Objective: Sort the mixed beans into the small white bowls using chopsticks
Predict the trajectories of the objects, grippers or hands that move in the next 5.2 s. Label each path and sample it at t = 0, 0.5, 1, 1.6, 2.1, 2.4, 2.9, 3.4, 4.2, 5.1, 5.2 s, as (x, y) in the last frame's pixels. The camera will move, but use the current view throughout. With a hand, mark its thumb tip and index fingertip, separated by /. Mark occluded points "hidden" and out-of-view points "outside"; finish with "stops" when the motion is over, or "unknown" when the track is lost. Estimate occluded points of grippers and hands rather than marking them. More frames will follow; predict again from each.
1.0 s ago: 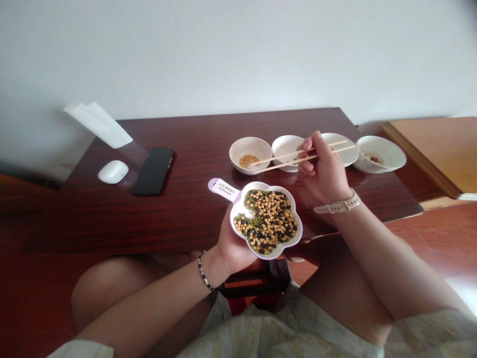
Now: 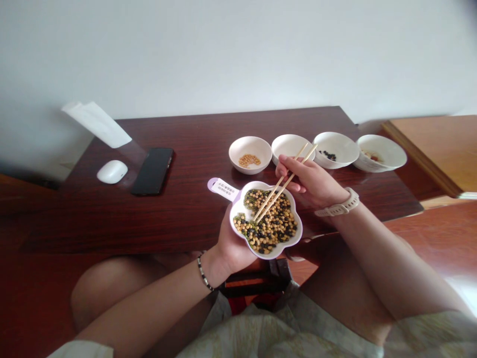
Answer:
flower-shaped handled bowl of mixed beans: (265, 219) (265, 219) (265, 219) (264, 220) (264, 220) (264, 220) (265, 220) (270, 220) (307, 235) (293, 232) (293, 233)
pair of wooden chopsticks: (284, 183) (285, 184) (285, 183) (288, 183) (289, 183) (291, 183) (316, 157) (422, 132) outside (377, 190) (361, 196)
left hand: (247, 195)/(273, 192) (244, 194)/(272, 193) (244, 194)/(272, 191) (244, 194)/(272, 192) (245, 193)/(271, 192) (245, 194)/(272, 192) (244, 197)/(271, 192) (249, 197)/(275, 193) (283, 210)/(311, 202) (269, 209)/(295, 200) (270, 210)/(298, 200)
right hand: (279, 154)/(283, 176) (281, 153)/(284, 175) (281, 153)/(284, 176) (280, 154)/(286, 177) (284, 152)/(288, 175) (285, 151)/(290, 173) (322, 124)/(327, 142) (441, 112)/(438, 124) outside (383, 156)/(359, 187) (367, 160)/(349, 191)

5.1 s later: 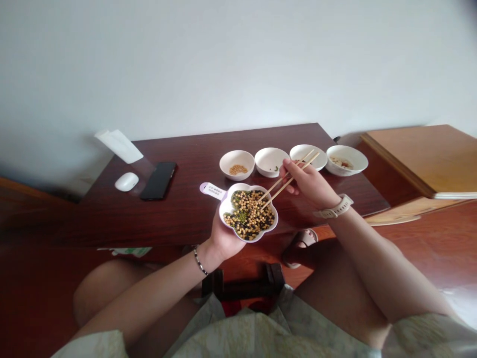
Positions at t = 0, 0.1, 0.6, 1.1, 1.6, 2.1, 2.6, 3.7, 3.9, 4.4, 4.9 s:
flower-shaped handled bowl of mixed beans: (249, 212) (248, 213) (244, 211) stops
pair of wooden chopsticks: (288, 179) (282, 184) (268, 190) (266, 189) (263, 190) (264, 190) (267, 188) (271, 167) (291, 152) (348, 148) (308, 154)
left hand: (233, 197)/(250, 191) (232, 197)/(252, 191) (226, 195)/(248, 190) stops
right hand: (284, 159)/(283, 179) (279, 162)/(278, 182) (268, 169)/(269, 183) (266, 169)/(265, 184) (260, 171)/(262, 184) (263, 170)/(264, 184) (265, 168)/(267, 181) (272, 147)/(275, 159) (290, 134)/(296, 144) (353, 137)/(342, 145) (309, 138)/(313, 147)

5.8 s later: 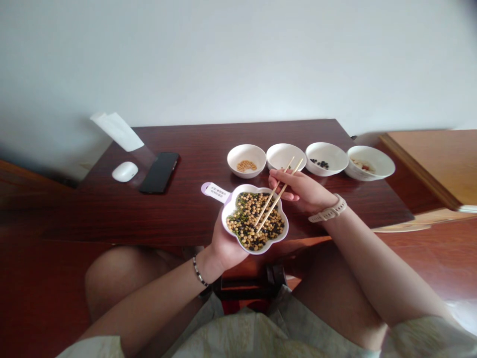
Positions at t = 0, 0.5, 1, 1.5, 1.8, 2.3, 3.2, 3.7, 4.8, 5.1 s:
pair of wooden chopsticks: (278, 195) (279, 200) (278, 199) (284, 184) (291, 160) (300, 155) (308, 163) (298, 173) (279, 194) (288, 187)
right hand: (271, 171)/(274, 189) (275, 174)/(278, 191) (274, 173)/(277, 190) (282, 157)/(285, 170) (299, 138)/(299, 154) (308, 134)/(298, 152) (319, 137)/(311, 157) (297, 148)/(293, 169) (274, 168)/(278, 184) (283, 162)/(285, 181)

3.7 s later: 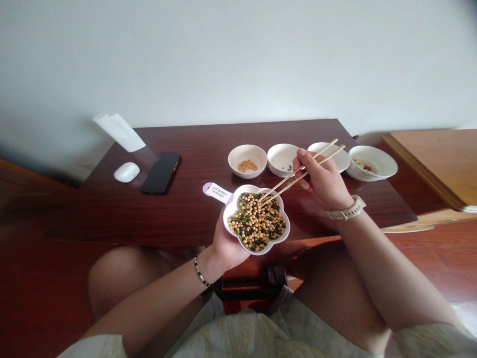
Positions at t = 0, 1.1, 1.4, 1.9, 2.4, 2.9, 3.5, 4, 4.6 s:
pair of wooden chopsticks: (300, 173) (281, 195) (290, 188) (283, 193) (281, 193) (285, 187) (286, 188) (295, 176) (301, 152)
right hand: (299, 149)/(295, 170) (276, 168)/(280, 184) (285, 163)/(287, 182) (273, 175)/(277, 193) (278, 166)/(281, 184) (283, 163)/(284, 179) (285, 162)/(286, 179) (297, 149)/(298, 166) (313, 130)/(300, 151)

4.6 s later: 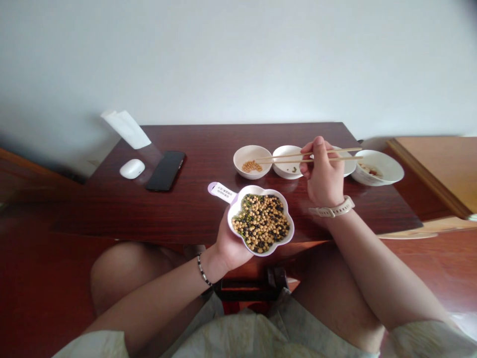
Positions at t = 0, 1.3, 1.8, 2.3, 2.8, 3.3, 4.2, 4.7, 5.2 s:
pair of wooden chopsticks: (308, 156) (282, 195) (290, 186) (295, 182) (294, 180) (309, 159) (294, 182) (304, 182) (289, 193)
right hand: (320, 135)/(306, 155) (277, 171)/(280, 189) (289, 161)/(289, 179) (292, 160)/(292, 178) (295, 156)/(295, 174) (319, 138)/(310, 156) (297, 158)/(295, 176) (301, 161)/(297, 181) (281, 175)/(283, 193)

